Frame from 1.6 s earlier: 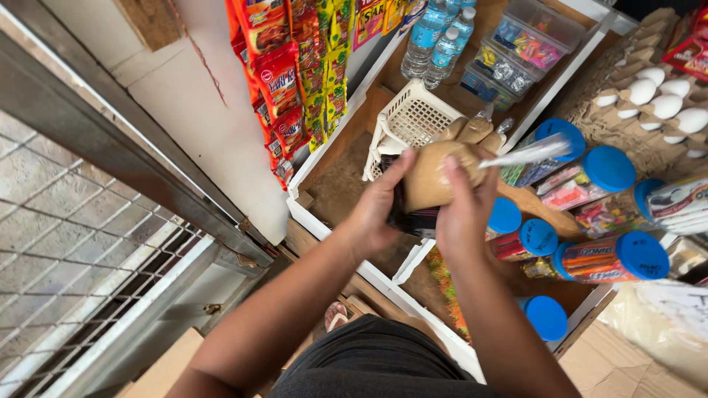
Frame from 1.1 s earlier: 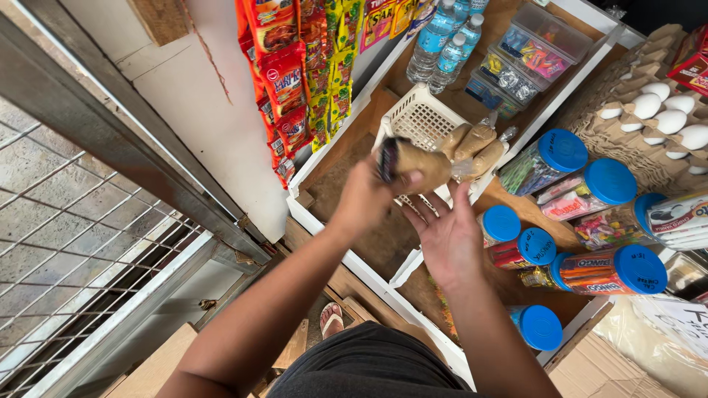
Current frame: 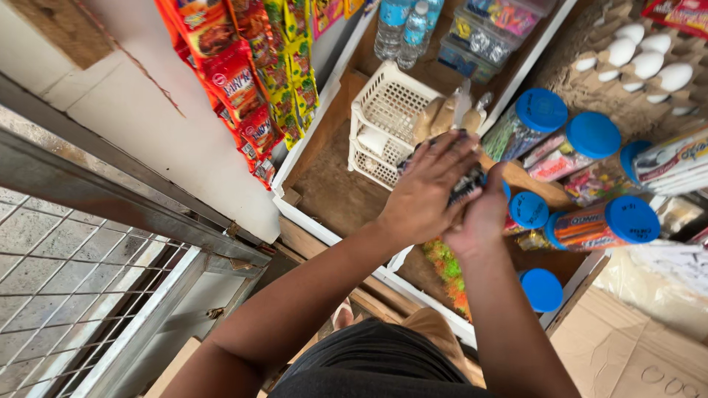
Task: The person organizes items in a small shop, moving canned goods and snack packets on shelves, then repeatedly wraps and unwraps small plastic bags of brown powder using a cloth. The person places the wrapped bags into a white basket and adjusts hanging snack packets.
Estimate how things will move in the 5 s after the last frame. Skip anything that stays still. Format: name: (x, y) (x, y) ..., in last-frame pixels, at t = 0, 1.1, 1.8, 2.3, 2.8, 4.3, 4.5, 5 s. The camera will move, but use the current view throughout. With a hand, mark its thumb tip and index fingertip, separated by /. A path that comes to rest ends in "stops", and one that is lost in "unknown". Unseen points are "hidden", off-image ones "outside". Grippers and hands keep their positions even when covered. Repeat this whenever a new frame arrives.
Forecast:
dark plaid cloth: (465, 179) (547, 146) (514, 144) (488, 137) (420, 122) (388, 154) (391, 133) (402, 145)
small bag of brown powder: (462, 208) (586, 150) (623, 124) (632, 122) (625, 122) stops
small bag of brown powder: (427, 119) (427, 119) (427, 119) (427, 119) (427, 119) (420, 167) (424, 174) (428, 200)
left hand: (479, 195)/(477, 158) (567, 148)/(550, 115) (522, 126)/(516, 144) (492, 121)/(485, 136) (418, 104)/(421, 114) (399, 119)/(418, 127) (416, 130)/(425, 132) (422, 149)/(421, 142)
right hand: (501, 165)/(460, 145) (592, 141)/(574, 130) (630, 126)/(630, 124) (597, 132)/(651, 118) (474, 121)/(492, 100) (442, 186)/(431, 163) (455, 181)/(455, 154) (427, 198)/(424, 184)

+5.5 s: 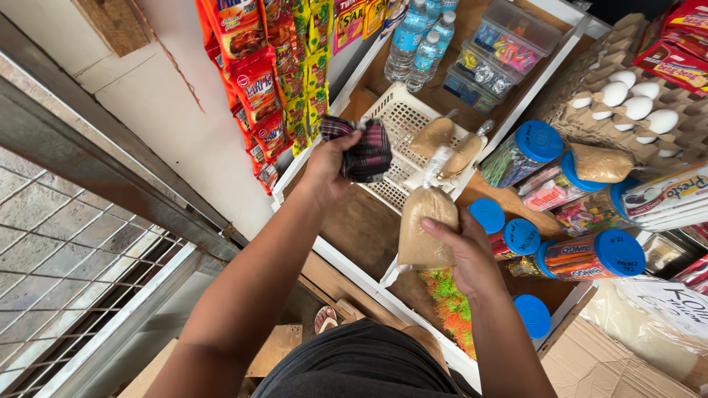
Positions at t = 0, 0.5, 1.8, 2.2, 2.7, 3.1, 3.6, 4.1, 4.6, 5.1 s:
dark plaid cloth: (361, 149) (411, 187) (458, 185) (457, 201) (490, 165) (460, 151) (433, 209) (423, 156) (414, 147) (445, 168)
small bag of brown powder: (427, 227) (429, 228) (445, 221) (481, 167) (464, 202) (454, 201) (474, 183) (442, 119) (442, 116) (482, 149)
left hand: (359, 131)/(371, 132) (407, 166)/(437, 172) (452, 199)/(459, 157) (462, 249)/(485, 211) (488, 186)/(486, 129) (468, 139)/(471, 161) (442, 178)/(445, 186) (440, 148)/(428, 137) (431, 141)/(425, 127) (432, 188)/(439, 143)
right hand: (428, 222)/(429, 202) (421, 224)/(434, 206) (495, 189)/(447, 170) (545, 169)/(492, 148) (509, 175)/(484, 155) (473, 173)/(471, 163) (501, 159)/(491, 149) (434, 177)/(444, 155) (436, 177)/(438, 188) (484, 146)/(489, 136)

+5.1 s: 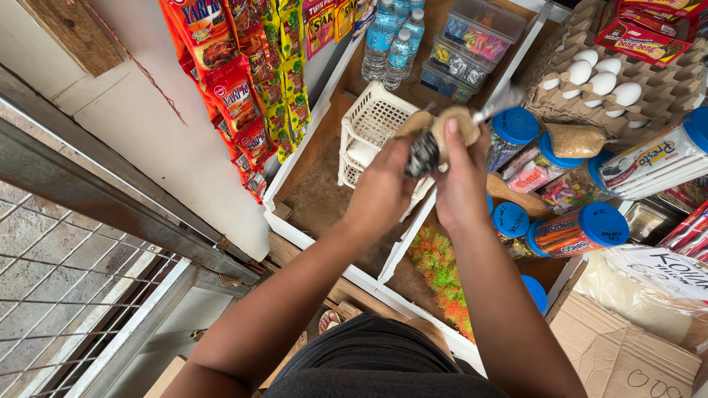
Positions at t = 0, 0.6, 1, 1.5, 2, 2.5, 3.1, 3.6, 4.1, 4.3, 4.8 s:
dark plaid cloth: (421, 155) (425, 175) (461, 157) (435, 148) (416, 156) (414, 186) (421, 202) (436, 220) (437, 198) (445, 213) (541, 163)
small bag of brown powder: (455, 130) (459, 164) (449, 175) (436, 189) (451, 172) (480, 164) (458, 188) (473, 201) (480, 198) (513, 191) (533, 211)
left hand: (412, 176)/(412, 130) (434, 199)/(425, 135) (505, 190)/(498, 144) (447, 130)/(443, 138) (423, 143)/(421, 167) (386, 159)/(409, 155) (411, 151)/(436, 170) (434, 175)/(466, 184) (436, 164)/(447, 190) (458, 161)/(458, 187) (554, 163)/(547, 168)
right hand: (457, 128)/(463, 117) (495, 135)/(461, 134) (500, 162)/(477, 123) (466, 149)/(450, 144) (495, 153)/(467, 140) (548, 153)/(517, 130) (481, 174)/(489, 161) (484, 186)/(500, 175) (452, 197)/(491, 168) (513, 186)/(550, 170) (554, 196)/(557, 190)

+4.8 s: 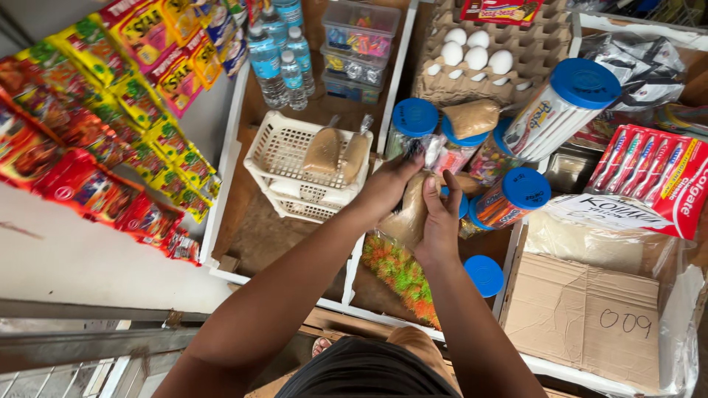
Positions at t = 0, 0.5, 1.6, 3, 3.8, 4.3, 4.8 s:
dark plaid cloth: (414, 155) (417, 207) (357, 112) (265, 179) (310, 196) (317, 184) (297, 213)
small bag of brown powder: (409, 210) (452, 156) (426, 77) (405, 92) stops
small bag of brown powder: (323, 150) (323, 150) hidden (334, 110) (337, 214) (333, 226) (319, 227)
left hand: (420, 153)/(425, 155) (428, 205)/(430, 194) (362, 106)/(355, 105) (255, 167)/(267, 170) (338, 212)/(315, 178) (338, 201)/(329, 181) (260, 198)/(295, 184)
right hand: (433, 184)/(441, 173) (471, 156)/(470, 158) (432, 91)/(454, 72) (329, 120)/(340, 86) (345, 178)/(316, 181) (365, 178)/(329, 178) (343, 219)/(323, 189)

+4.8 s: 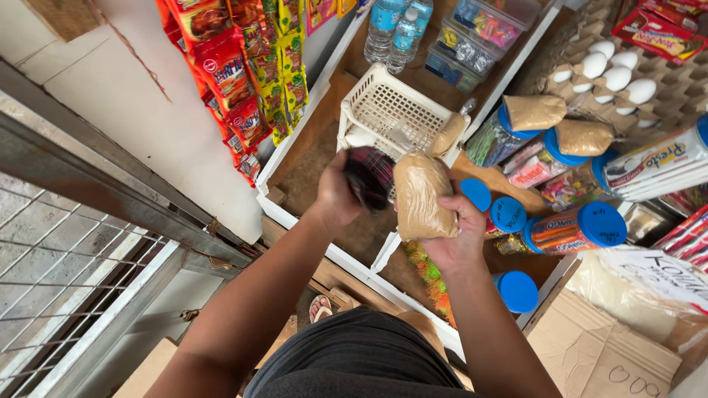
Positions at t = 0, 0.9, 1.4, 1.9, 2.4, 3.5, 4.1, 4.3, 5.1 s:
dark plaid cloth: (371, 177) (385, 148) (373, 121) (433, 176) (401, 133) (395, 154) (428, 139) (445, 127) (419, 98)
small bag of brown powder: (424, 197) (402, 202) (412, 176) (420, 138) (412, 183) (421, 148) (444, 111) (445, 120) (450, 159)
left hand: (343, 147)/(380, 147) (382, 134)/(387, 136) (373, 115)/(386, 112) (438, 214)/(454, 183) (400, 133)/(406, 119) (401, 149)/(406, 157) (443, 170)/(419, 112) (458, 176)/(446, 104) (414, 111)/(415, 99)
right hand: (446, 199)/(426, 162) (406, 213)/(404, 167) (440, 155)/(416, 145) (469, 123)/(437, 136) (430, 157)/(417, 145) (457, 128)/(450, 129) (485, 113)/(461, 84) (468, 121)/(433, 92) (516, 118)/(452, 115)

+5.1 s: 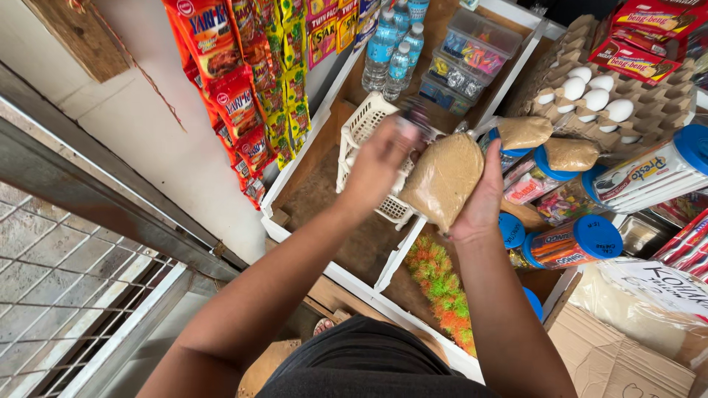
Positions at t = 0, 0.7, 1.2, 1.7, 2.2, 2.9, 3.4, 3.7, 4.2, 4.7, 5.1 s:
dark plaid cloth: (413, 124) (457, 211) (416, 168) (461, 191) (436, 171) (501, 218) (452, 220) (447, 210) (456, 184) (422, 170) (391, 171)
small bag of brown powder: (445, 179) (461, 177) (456, 188) (474, 194) (477, 199) (533, 223) (487, 252) (496, 235) (501, 217) (513, 215) (513, 215)
left hand: (408, 136)/(410, 125) (444, 216)/(476, 201) (404, 188)/(413, 150) (457, 208)/(466, 169) (442, 161)/(445, 156) (498, 231)/(505, 199) (461, 217)/(453, 209) (454, 207)/(445, 205) (463, 177)/(457, 177) (425, 161)/(424, 158) (393, 163)/(395, 162)
right hand: (503, 140)/(444, 138) (486, 161)/(456, 171) (498, 175)/(451, 162) (482, 174)/(464, 171) (511, 189)/(476, 178) (535, 218)/(523, 211) (498, 241)/(488, 244) (488, 223)/(515, 250) (491, 219)/(514, 230) (440, 145)/(473, 143) (422, 161)/(442, 142)

